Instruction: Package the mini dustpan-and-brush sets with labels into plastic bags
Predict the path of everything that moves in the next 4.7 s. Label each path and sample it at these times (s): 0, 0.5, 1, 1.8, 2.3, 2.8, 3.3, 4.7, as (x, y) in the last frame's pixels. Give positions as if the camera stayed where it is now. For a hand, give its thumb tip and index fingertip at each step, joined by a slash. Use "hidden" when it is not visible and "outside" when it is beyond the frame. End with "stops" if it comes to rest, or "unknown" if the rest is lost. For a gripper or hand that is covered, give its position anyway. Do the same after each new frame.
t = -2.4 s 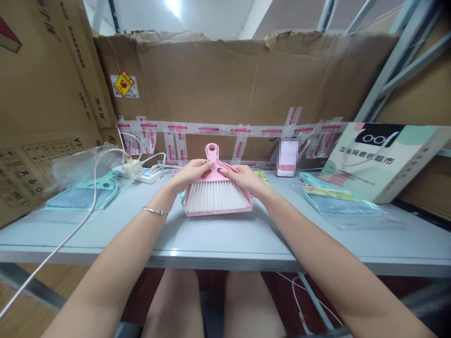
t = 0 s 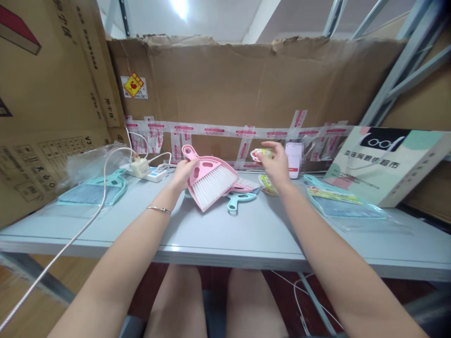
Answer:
pink dustpan-and-brush set: (210, 180) (210, 172) (209, 170) (216, 173) (224, 161) (224, 167) (220, 170) (247, 158)
yellow-green paper label: (261, 155) (222, 166) (219, 165) (219, 172) (227, 165) (226, 167) (223, 169) (250, 157)
clear plastic bag: hidden hidden hidden hidden hidden hidden (80, 166) (192, 198)
right hand: (255, 156)/(261, 144) (212, 180)/(208, 168) (213, 179)/(216, 160) (220, 174)/(219, 166) (225, 168)/(230, 164) (226, 169)/(230, 165) (224, 170)/(227, 165) (249, 159)/(251, 152)

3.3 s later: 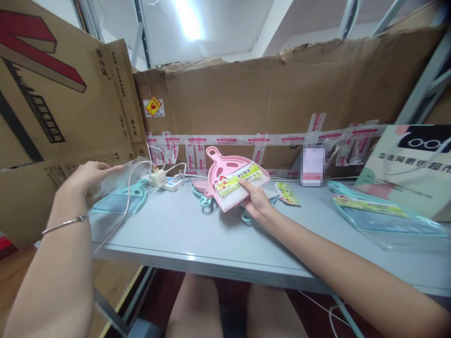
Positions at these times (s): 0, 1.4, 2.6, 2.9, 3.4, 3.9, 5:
pink dustpan-and-brush set: (235, 179) (263, 166) (236, 184) (233, 183) (235, 179) (235, 180) (232, 181)
yellow-green paper label: (237, 178) (265, 165) (243, 180) (241, 180) (242, 178) (238, 182) (234, 183)
clear plastic bag: (113, 178) (208, 207) (199, 158) (212, 160) (222, 163) (227, 168) (227, 172)
left hand: (121, 172)/(113, 174) (177, 193)/(178, 188) (174, 156)/(185, 152) (196, 161)/(207, 161) (219, 170)/(223, 167) (209, 171)/(219, 171) (222, 191)/(222, 175)
right hand: (238, 180)/(241, 174) (264, 167)/(266, 160) (242, 181)/(238, 175) (240, 182)/(235, 176) (241, 180)/(243, 174) (240, 185)/(242, 179) (246, 178)/(245, 177)

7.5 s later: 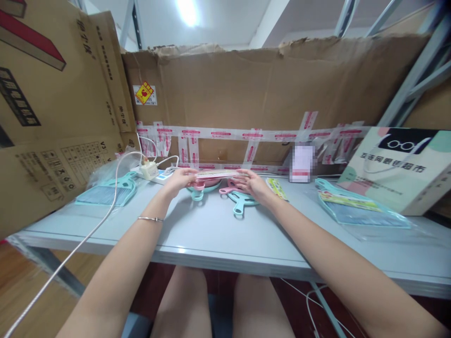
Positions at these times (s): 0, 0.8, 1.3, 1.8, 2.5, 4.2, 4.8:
pink dustpan-and-brush set: (215, 175) (220, 168) (219, 155) (225, 158) (221, 165) (356, 197) (357, 202)
yellow-green paper label: hidden (223, 165) (222, 161) (223, 171) (221, 177) (363, 202) (362, 206)
clear plastic bag: (215, 175) (222, 168) (220, 157) (227, 157) (221, 166) (358, 200) (360, 205)
left hand: (201, 179)/(199, 173) (208, 192)/(207, 165) (202, 163)/(203, 164) (203, 163)/(202, 163) (210, 168)/(206, 167) (213, 168)/(208, 171) (185, 155)/(195, 162)
right hand: (239, 183)/(238, 170) (243, 165)/(247, 171) (245, 163)/(255, 167) (240, 163)/(241, 161) (233, 173)/(236, 163) (376, 200)/(390, 203) (267, 179)/(263, 173)

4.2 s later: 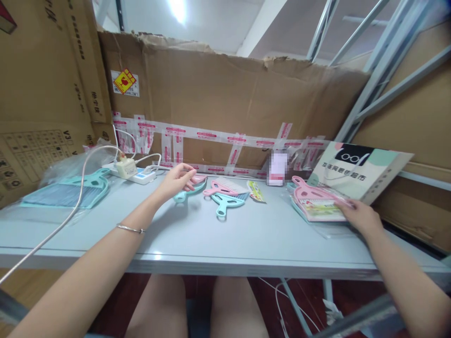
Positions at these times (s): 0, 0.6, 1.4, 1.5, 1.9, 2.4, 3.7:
pink dustpan: (197, 179) (197, 179) (191, 178) (195, 179) (190, 168) (180, 169) (206, 202)
pink brush with white bristles: (225, 189) (225, 189) (223, 190) (223, 190) (238, 188) (249, 171) (214, 194)
left hand: (199, 170)/(193, 172) (170, 154)/(179, 162) (186, 185)/(183, 173) (189, 183)/(188, 178) (178, 161)/(166, 157) (151, 142)/(149, 142) (203, 169)/(201, 161)
right hand: (332, 202)/(342, 205) (249, 182)/(245, 176) (226, 195)/(221, 192) (226, 195)/(223, 195) (228, 192)/(230, 193) (249, 163)/(247, 167) (211, 180)/(210, 183)

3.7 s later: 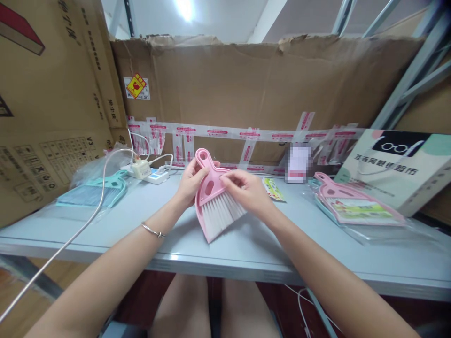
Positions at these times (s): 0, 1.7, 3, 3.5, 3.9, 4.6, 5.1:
pink dustpan: (217, 202) (214, 198) (216, 189) (215, 185) (215, 182) (220, 179) (226, 176)
pink brush with white bristles: (217, 197) (214, 196) (217, 189) (214, 187) (217, 185) (220, 181) (228, 176)
yellow-green paper label: (273, 190) (271, 188) (218, 181) (216, 183) (218, 179) (224, 176) (232, 170)
left hand: (213, 167)/(211, 159) (211, 173)/(200, 182) (203, 171)/(203, 176) (206, 167)/(208, 173) (214, 181)/(212, 172) (221, 176)/(218, 168) (96, 162)/(89, 159)
right hand: (221, 179)/(220, 182) (269, 193)/(279, 188) (212, 197)/(203, 190) (214, 197)/(206, 189) (230, 177)/(242, 165) (225, 178)/(225, 171) (231, 173)/(232, 168)

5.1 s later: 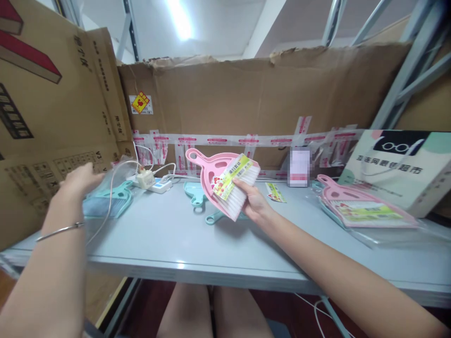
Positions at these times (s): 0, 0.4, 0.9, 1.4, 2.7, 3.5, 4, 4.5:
pink dustpan: (227, 182) (228, 180) (242, 172) (238, 178) (243, 183) (251, 227) (230, 231) (230, 219)
pink brush with white bristles: (228, 183) (229, 182) (243, 174) (240, 180) (245, 185) (253, 229) (231, 232) (231, 220)
yellow-green paper label: (233, 177) (234, 175) (249, 165) (244, 171) (251, 173) (255, 213) (231, 223) (233, 217)
clear plastic bag: (106, 180) (99, 168) (205, 186) (204, 189) (204, 184) (215, 185) (222, 197) (225, 199)
left hand: (105, 174)/(99, 171) (73, 153)/(76, 152) (208, 197)/(212, 200) (203, 187)/(201, 187) (196, 186)/(202, 181) (197, 188)/(199, 189) (214, 192)/(209, 199) (212, 192)/(206, 199)
right hand: (232, 179)/(232, 174) (233, 179)/(234, 173) (248, 171)/(248, 165) (242, 177)/(243, 172) (248, 182)/(243, 176) (254, 220)/(254, 211) (234, 223)/(232, 212) (237, 222)/(237, 207)

